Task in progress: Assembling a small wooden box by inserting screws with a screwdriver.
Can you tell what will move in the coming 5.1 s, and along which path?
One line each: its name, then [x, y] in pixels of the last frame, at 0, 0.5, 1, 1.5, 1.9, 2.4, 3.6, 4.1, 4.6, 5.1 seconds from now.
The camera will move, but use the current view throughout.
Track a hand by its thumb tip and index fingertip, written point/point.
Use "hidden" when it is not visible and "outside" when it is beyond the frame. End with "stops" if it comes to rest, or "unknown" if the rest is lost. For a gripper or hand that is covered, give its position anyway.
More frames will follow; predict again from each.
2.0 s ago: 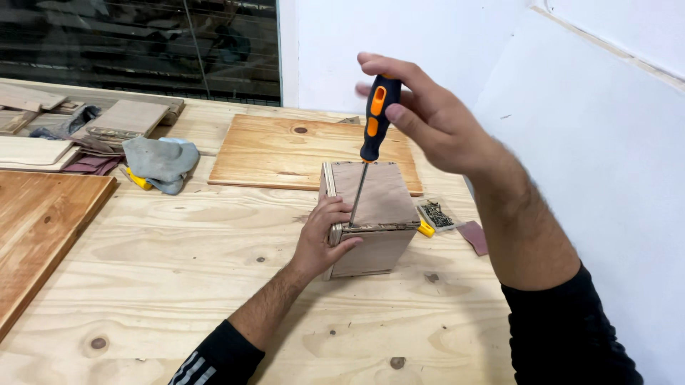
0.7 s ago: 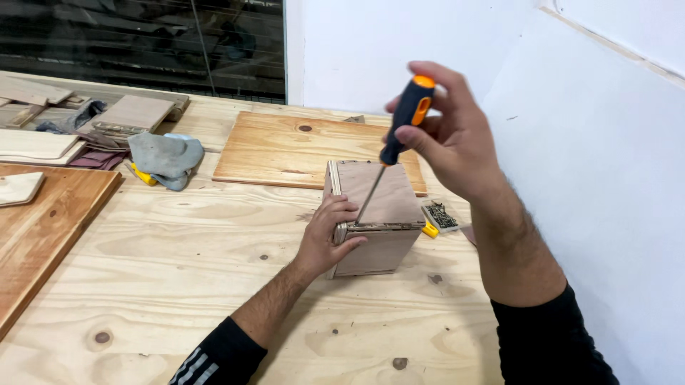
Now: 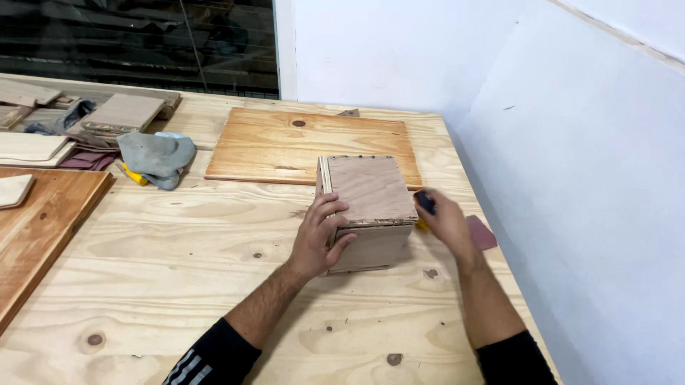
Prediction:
black and orange screwdriver: [426, 204] [422, 247] [422, 247] [422, 247] [422, 247] [422, 247] [422, 247] [422, 247] [420, 205] [462, 151]
small metal screw: hidden hidden hidden [422, 176] [376, 211] [362, 217] [361, 218] [367, 217] stops
left hand: [357, 235]/[348, 222] [356, 235]/[347, 223] [357, 236]/[348, 223] [357, 236]/[348, 222] [358, 236]/[349, 224] [357, 235]/[348, 223] [357, 236]/[348, 223] [356, 236]/[348, 223] [361, 226]/[351, 220] [370, 221]/[368, 220]
right hand: [413, 206]/[422, 190] [428, 203]/[432, 205] [427, 207]/[431, 207] [427, 179]/[425, 176] [372, 217]/[372, 208] [364, 219]/[360, 213] [359, 214]/[366, 214] [419, 179]/[419, 189] [408, 217]/[415, 193] [485, 103]/[512, 70]

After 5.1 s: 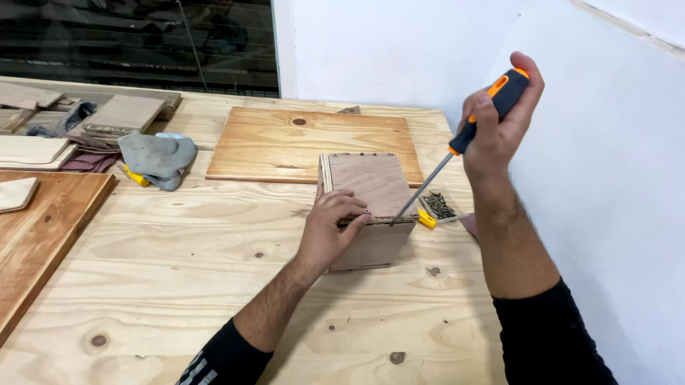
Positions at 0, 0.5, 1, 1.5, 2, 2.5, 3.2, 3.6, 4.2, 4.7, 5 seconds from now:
black and orange screwdriver: [460, 144] [415, 130] [406, 130] [392, 129] [396, 129] [398, 133] [399, 138] [410, 132] [391, 143] [399, 131] [402, 136]
left hand: [369, 218]/[367, 216] [368, 218]/[365, 214] [367, 219]/[366, 214] [368, 219]/[366, 216] [372, 231]/[363, 216] stops
right hand: [484, 95]/[512, 61] [430, 73]/[457, 32] [417, 74]/[447, 26] [416, 70]/[400, 31] [423, 59]/[404, 36] [420, 90]/[417, 43] [427, 87]/[416, 48] [431, 77]/[431, 50] [419, 100]/[393, 50] [400, 83]/[413, 46] [403, 84]/[417, 55]

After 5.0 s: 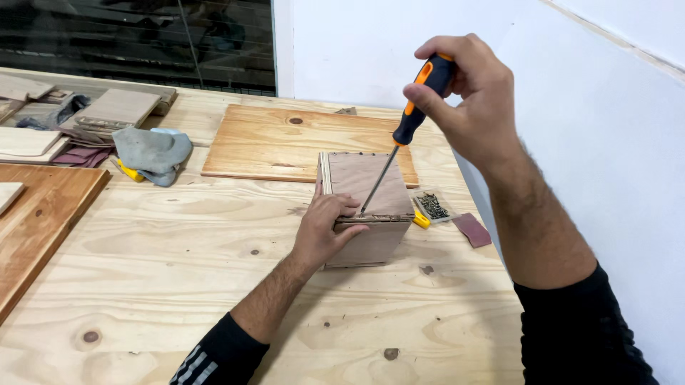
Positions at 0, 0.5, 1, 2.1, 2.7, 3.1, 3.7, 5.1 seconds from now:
black and orange screwdriver: [404, 134] [396, 140] [404, 139] [393, 137] [390, 136] [390, 142] [395, 136] [387, 142]
right hand: [405, 85]/[419, 57] [429, 95]/[402, 58] [408, 82]/[414, 66] [384, 96]/[406, 59] [399, 106]/[399, 56] [413, 106]/[396, 64] [391, 77]/[408, 66] [388, 94]/[387, 69]

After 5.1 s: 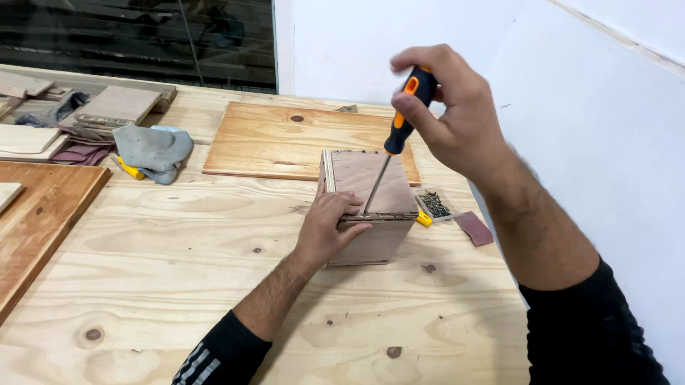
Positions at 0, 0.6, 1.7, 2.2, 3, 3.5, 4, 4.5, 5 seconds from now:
right hand: [396, 93]/[396, 67] [427, 108]/[402, 69] [409, 92]/[427, 89] [394, 98]/[423, 75] [432, 112]/[407, 77] [421, 110]/[400, 73] [407, 86]/[429, 88] [428, 61]/[430, 101] [430, 71]/[434, 102]

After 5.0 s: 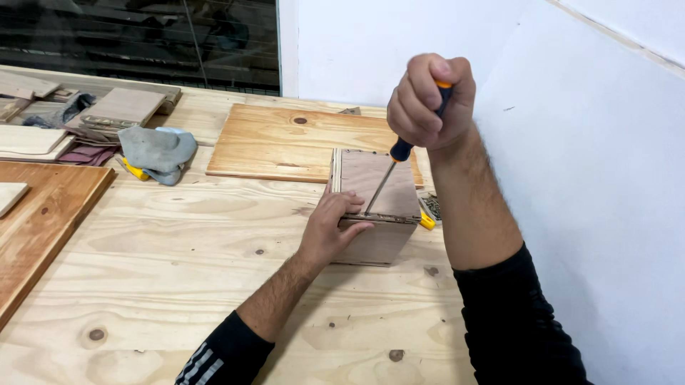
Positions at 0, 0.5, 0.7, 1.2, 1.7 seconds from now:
black and orange screwdriver: [401, 150] [396, 144] [394, 141] [460, 194] [429, 268]
right hand: [432, 74]/[436, 104] [427, 55]/[416, 96] [427, 54]/[404, 78] [434, 152]/[436, 129] [401, 227]/[408, 218]

